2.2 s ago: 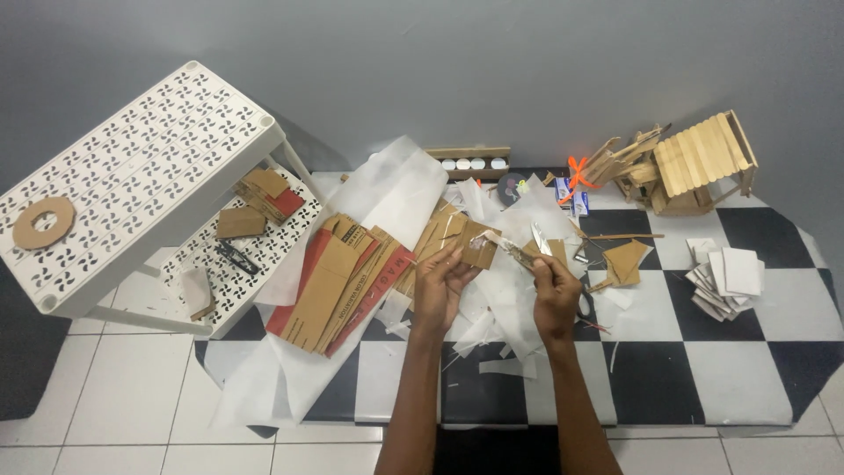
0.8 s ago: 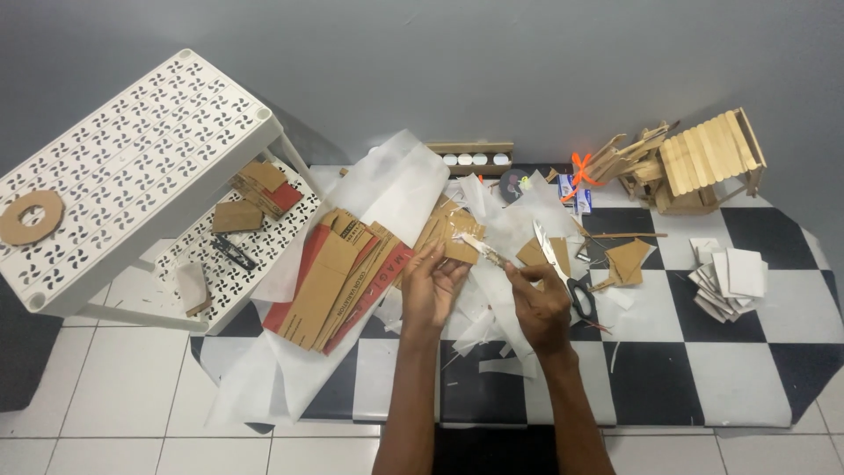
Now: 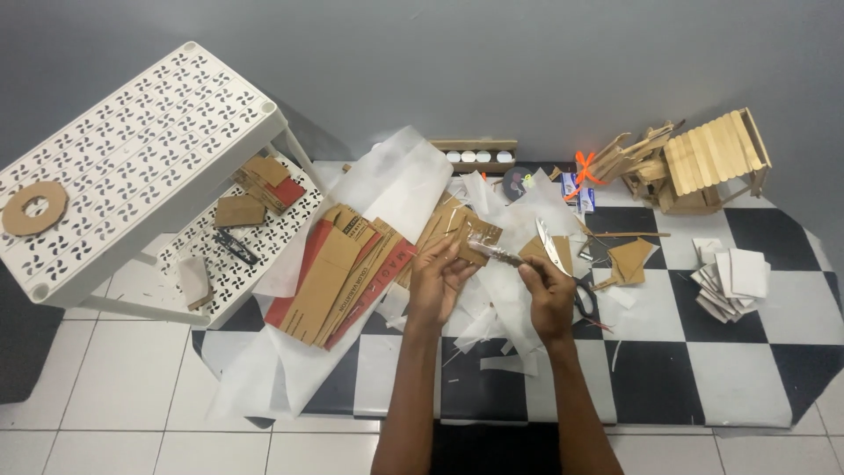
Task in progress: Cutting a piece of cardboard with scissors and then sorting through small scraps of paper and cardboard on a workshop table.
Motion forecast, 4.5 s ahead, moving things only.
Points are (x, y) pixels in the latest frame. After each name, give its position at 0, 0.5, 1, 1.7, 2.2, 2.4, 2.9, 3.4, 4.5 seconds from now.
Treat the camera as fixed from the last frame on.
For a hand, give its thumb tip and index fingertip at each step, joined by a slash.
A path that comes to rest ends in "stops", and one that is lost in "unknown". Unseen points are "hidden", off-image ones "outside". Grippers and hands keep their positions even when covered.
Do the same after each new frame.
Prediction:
small brown cardboard square: (477, 240) (473, 241) (479, 243) (424, 229) (419, 222) (437, 220) (444, 222) (446, 225) (443, 230)
metal glue-spreading blade: (498, 253) (498, 254) (495, 256) (493, 248) (462, 269) (463, 263) (462, 257) (475, 254) (474, 265)
left hand: (454, 244)/(463, 229) (453, 247)/(458, 231) (463, 251)/(467, 234) (415, 242)/(416, 229) (414, 233)/(424, 231) (423, 230)/(436, 228) (422, 224)/(441, 234) (424, 221)/(442, 231) (421, 228)/(441, 241)
right hand: (523, 263)/(517, 259) (521, 268)/(515, 263) (512, 265)/(505, 263) (511, 253)/(505, 252) (470, 271)/(467, 272) (471, 266)/(469, 265) (474, 259)/(470, 260) (481, 255)/(474, 256) (488, 267)/(482, 266)

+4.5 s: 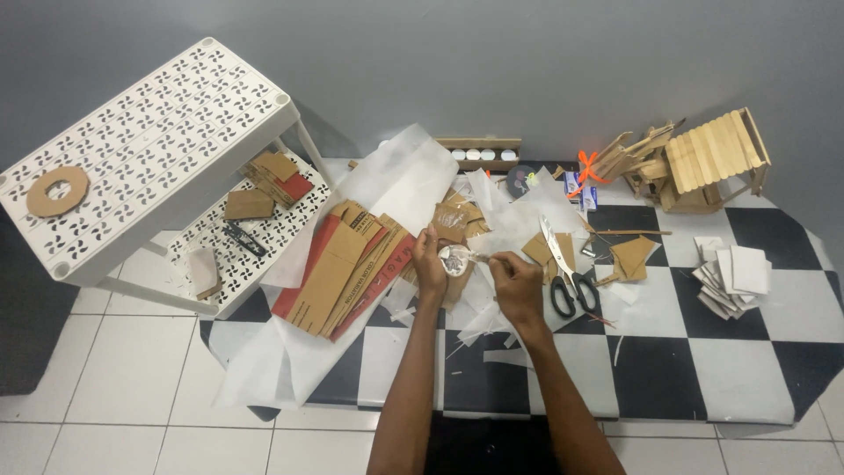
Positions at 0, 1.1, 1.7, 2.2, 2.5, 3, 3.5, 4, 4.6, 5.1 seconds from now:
small brown cardboard square: (450, 223) (455, 227) (443, 217) (432, 214) (439, 212) (427, 215) (461, 225) (454, 225) (477, 234) (475, 230)
metal glue-spreading blade: (480, 259) (468, 260) (495, 258) (496, 258) (485, 257) (501, 253) (500, 238) (530, 245) (507, 245) (513, 243)
small round white glue tub: (452, 260) (454, 265) (451, 262) (444, 258) (451, 248) (451, 240) stops
left hand: (429, 221)/(448, 235) (434, 217)/(452, 232) (424, 224)/(443, 228) (419, 228)/(435, 224) (428, 228)/(441, 220) (415, 227)/(427, 220) (441, 237)/(451, 229) (430, 236)/(442, 227) (453, 242)/(467, 232) (452, 238)/(467, 228)
right hand: (493, 261)/(488, 261) (477, 262)/(472, 268) (510, 259)/(505, 259) (504, 261)/(501, 261) (491, 264)/(487, 269) (506, 263)/(500, 267) (519, 257)/(522, 244) (547, 261)/(541, 254) (532, 258)/(530, 254) (526, 257)/(523, 251)

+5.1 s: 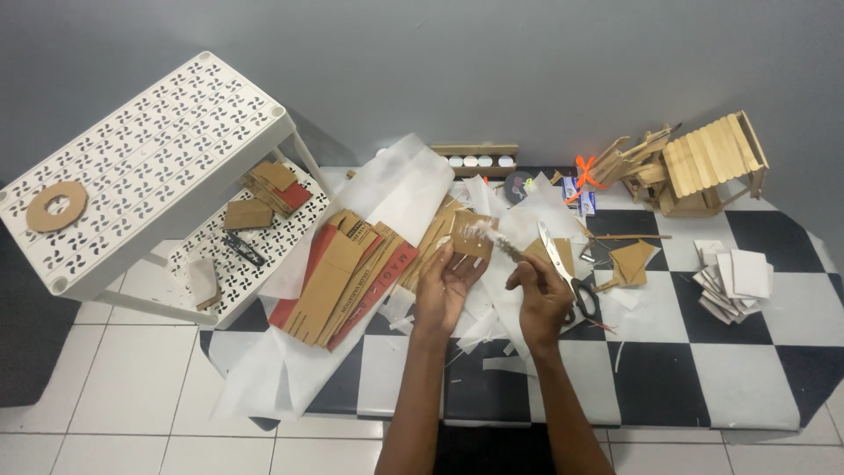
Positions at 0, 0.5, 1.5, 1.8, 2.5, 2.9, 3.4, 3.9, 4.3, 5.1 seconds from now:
small brown cardboard square: (472, 235) (478, 231) (480, 209) (482, 210) (476, 218) (470, 228) (469, 232) (460, 251) (469, 242) (480, 250)
metal glue-spreading blade: (510, 248) (500, 246) (495, 226) (497, 229) (491, 242) (487, 253) (489, 258) (493, 261) (499, 260) (506, 261)
left hand: (449, 243)/(464, 233) (463, 247)/(473, 235) (466, 222)/(473, 219) (465, 227)/(471, 217) (457, 236)/(462, 227) (453, 243)/(460, 234) (449, 241)/(458, 233) (439, 243)/(448, 243) (449, 239)/(465, 231) (463, 243)/(477, 235)
right hand: (524, 261)/(520, 255) (508, 265)/(511, 254) (467, 285)/(469, 263) (477, 284)/(473, 258) (503, 273)/(504, 270) (516, 265)/(506, 270) (503, 275)/(498, 273) (506, 273)/(505, 272) (509, 276)/(508, 274) (515, 270)/(507, 268)

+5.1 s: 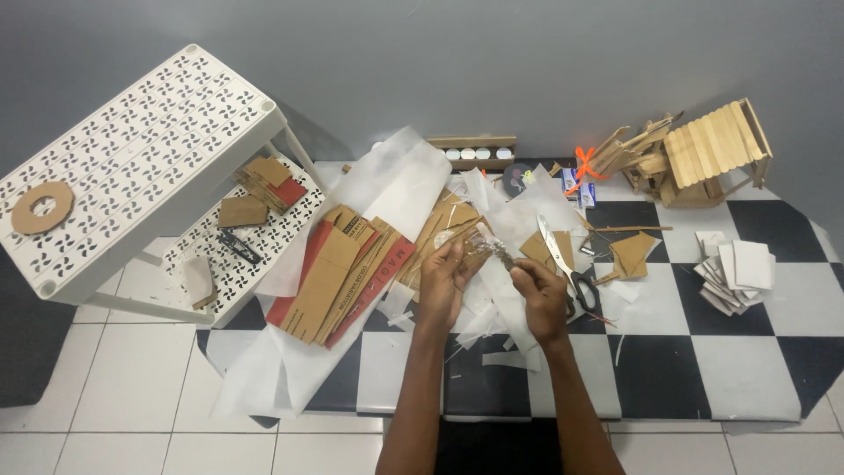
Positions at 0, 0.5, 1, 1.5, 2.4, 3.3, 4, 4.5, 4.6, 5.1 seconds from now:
small brown cardboard square: (477, 245) (472, 248) (469, 246) (472, 246) (471, 245) (476, 245) (466, 240) (457, 236) (458, 230) (464, 230)
metal glue-spreading blade: (504, 256) (508, 261) (522, 243) (507, 248) (509, 253) (510, 244) (507, 255) (522, 245) (510, 249) (504, 251)
left hand: (460, 239)/(474, 231) (455, 242)/(468, 234) (450, 241)/(464, 235) (449, 240)/(464, 233) (452, 240)/(467, 232) (456, 238)/(471, 230) (447, 235)/(461, 227) (432, 234)/(447, 224) (434, 231)/(449, 222) (444, 234)/(461, 229)
right hand: (513, 266)/(505, 264) (520, 269)/(511, 265) (538, 261)/(537, 259) (518, 262)/(511, 258) (520, 260)/(513, 260) (521, 253)/(519, 253) (516, 267)/(510, 262) (534, 260)/(531, 258) (525, 264)/(518, 261) (516, 262)/(510, 260)

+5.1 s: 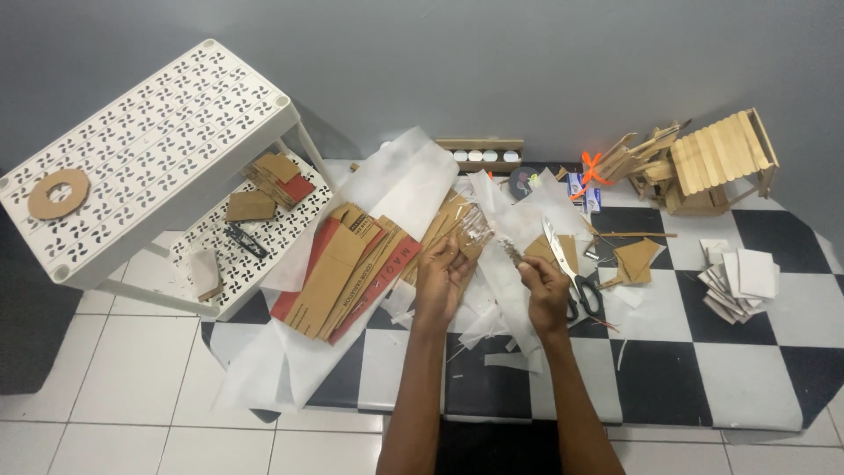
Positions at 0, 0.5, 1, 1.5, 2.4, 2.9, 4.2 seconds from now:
metal glue-spreading blade: (510, 252) (488, 249) (497, 252) (503, 252) (492, 255) (501, 254) (515, 235)
left hand: (452, 233)/(468, 228) (450, 228)/(466, 224) (446, 231)/(459, 224) (446, 230)/(459, 223) (460, 227)/(470, 218) (450, 229)/(463, 225) (472, 214)/(481, 211)
right hand: (522, 263)/(516, 261) (505, 263)/(503, 260) (510, 266)/(508, 263) (515, 263)/(508, 260) (505, 266)/(497, 265) (513, 266)/(510, 262) (526, 248)/(517, 250)

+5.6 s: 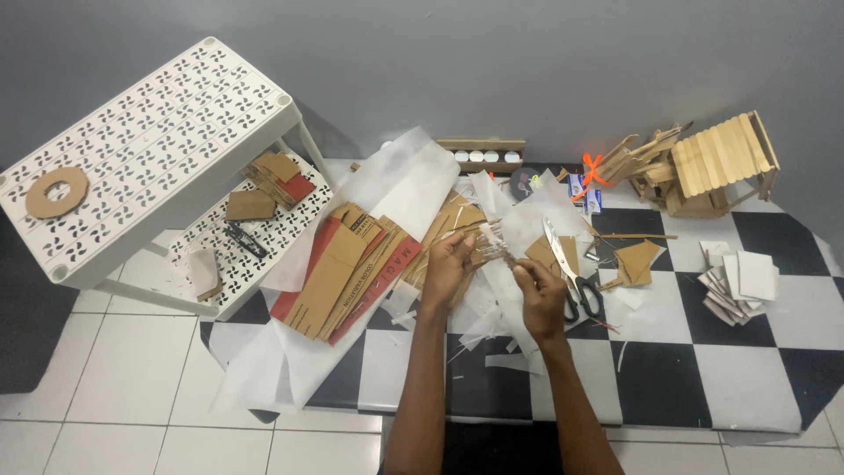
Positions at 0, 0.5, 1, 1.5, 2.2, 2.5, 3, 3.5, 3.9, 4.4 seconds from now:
small brown cardboard square: (485, 243) (479, 241) (470, 227) (473, 226) (466, 225) (471, 228) (482, 230) (483, 229) (483, 231) (477, 226)
metal glue-spreading blade: (505, 255) (525, 246) (519, 251) (518, 239) (505, 244) (487, 246) (494, 248) (497, 249) (511, 236) (516, 244)
left hand: (475, 232)/(485, 232) (466, 230)/(472, 241) (454, 219)/(462, 232) (458, 218)/(463, 231) (449, 221)/(460, 227) (453, 230)/(459, 226) (465, 228)/(472, 220) (465, 226)/(474, 219) (465, 228)/(473, 220) (455, 227)/(465, 218)
right hand: (517, 265)/(510, 261) (535, 261)/(534, 258) (530, 263)/(524, 261) (527, 252)/(527, 250) (516, 259)/(517, 257) (499, 261)/(500, 259) (502, 257)/(501, 258) (506, 258)/(505, 255) (518, 249)/(519, 247) (523, 257)/(517, 254)

